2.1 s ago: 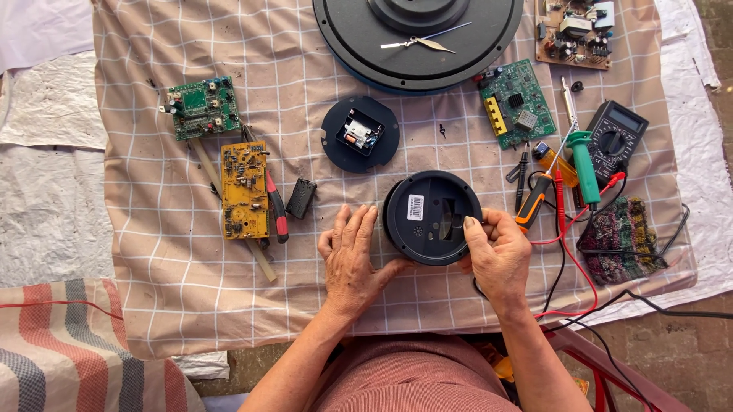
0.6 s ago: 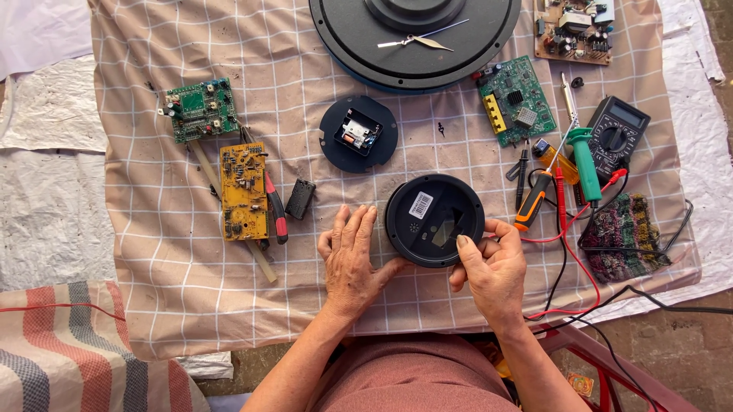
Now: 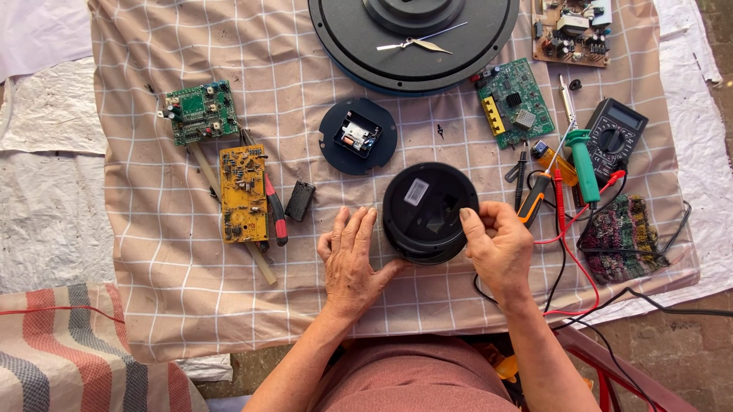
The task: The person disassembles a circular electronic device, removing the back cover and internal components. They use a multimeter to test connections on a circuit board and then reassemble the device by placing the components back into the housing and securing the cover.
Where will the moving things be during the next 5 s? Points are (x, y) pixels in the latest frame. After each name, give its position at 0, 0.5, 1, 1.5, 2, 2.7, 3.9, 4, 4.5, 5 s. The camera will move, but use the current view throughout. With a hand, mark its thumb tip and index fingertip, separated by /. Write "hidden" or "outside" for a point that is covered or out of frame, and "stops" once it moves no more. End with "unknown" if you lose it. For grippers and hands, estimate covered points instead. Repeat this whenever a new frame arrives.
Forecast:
round black back cover with barcode sticker: (432, 207) (436, 222) (430, 218) (430, 218) (435, 220) (433, 146) (439, 165) (436, 165) (436, 177) (452, 145)
black cylindrical housing ring: (426, 227) (426, 227) (426, 227) (428, 221) (433, 222) (432, 150) (431, 167) (426, 168) (423, 177) (457, 146)
left hand: (409, 265)/(376, 212) (408, 265)/(374, 212) (410, 264)/(375, 212) (408, 256)/(382, 213) (416, 257)/(390, 215) (418, 165)/(409, 147) (379, 145)/(433, 148) (381, 142)/(435, 147) (357, 148)/(428, 138) (442, 183)/(407, 133)
right hand: (466, 211)/(468, 211) (475, 234)/(479, 241) (461, 232)/(474, 229) (433, 239)/(474, 203) (464, 227)/(475, 204) (453, 123)/(464, 102) (451, 188)/(474, 114) (428, 224)/(450, 125) (403, 228)/(433, 158) (522, 133)/(476, 114)

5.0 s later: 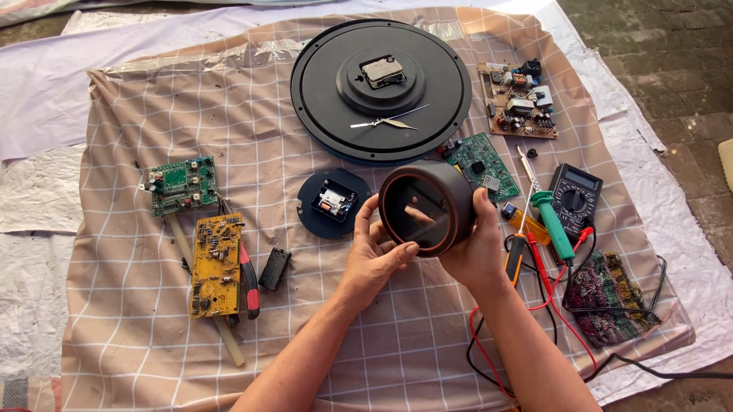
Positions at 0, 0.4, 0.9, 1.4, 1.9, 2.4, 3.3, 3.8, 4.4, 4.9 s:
round black back cover with barcode sticker: (421, 208) (422, 207) (419, 211) (394, 209) (411, 190) (392, 211) (397, 235) (408, 236) (414, 226) (433, 229)
black cylindrical housing ring: (426, 208) (424, 203) (411, 217) (386, 220) (407, 195) (386, 221) (393, 236) (404, 236) (412, 227) (420, 232)
left hand: (415, 246)/(379, 199) (410, 241)/(374, 197) (343, 213)/(392, 200) (330, 212)/(382, 199) (350, 217)/(371, 192) (322, 215)/(379, 195) (332, 217)/(393, 201) (341, 228)/(375, 196) (377, 226)/(372, 198) (338, 222)/(388, 196)
right hand: (484, 194)/(440, 179) (477, 177)/(444, 179) (396, 264)/(432, 202) (395, 267)/(406, 215) (461, 200)/(440, 193) (410, 270)/(426, 227) (430, 223)/(432, 202) (440, 213)/(441, 200) (445, 207)/(446, 195) (453, 205)/(447, 198)

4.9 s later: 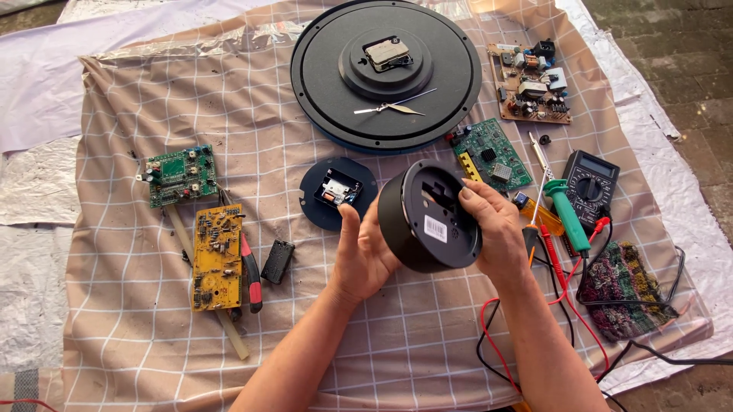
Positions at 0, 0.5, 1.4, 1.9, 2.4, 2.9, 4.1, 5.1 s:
round black back cover with barcode sticker: (441, 214) (410, 223) (411, 219) (416, 217) (420, 236) (421, 235) (464, 260) (470, 264)
black cylindrical housing ring: (427, 217) (400, 226) (399, 225) (403, 224) (407, 236) (407, 235) (377, 212) (430, 234)
left hand: (342, 207)/(394, 181) (347, 203)/(400, 197) (357, 203)/(394, 197) (362, 202)/(402, 194) (354, 194)/(412, 208) (358, 194)/(409, 208) (308, 202)/(383, 177) (356, 207)/(420, 202)
right hand: (463, 189)/(456, 182) (442, 226)/(439, 204) (398, 256)/(408, 250) (404, 255)/(417, 249) (440, 202)/(457, 185) (448, 200)/(457, 195) (472, 226)/(472, 216) (470, 205)/(461, 192)

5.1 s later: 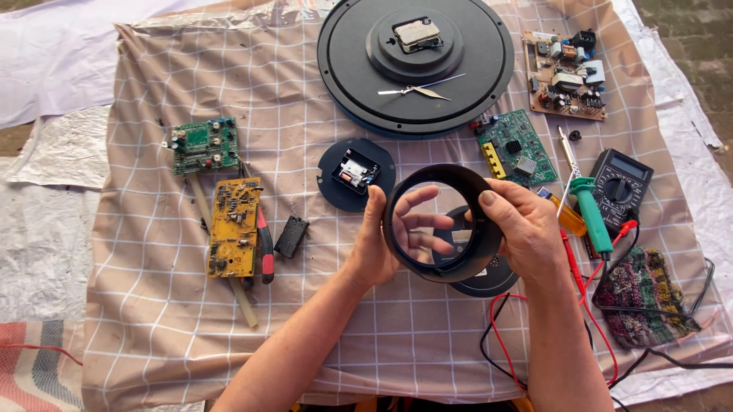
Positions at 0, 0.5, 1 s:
black cylindrical housing ring: (443, 223) (448, 201) (302, 101)
left hand: (370, 190)/(436, 190) (410, 192)/(406, 178) (256, 104)/(273, 117)
right hand: (486, 196)/(478, 182) (498, 175)/(484, 175) (580, 153)/(535, 158)

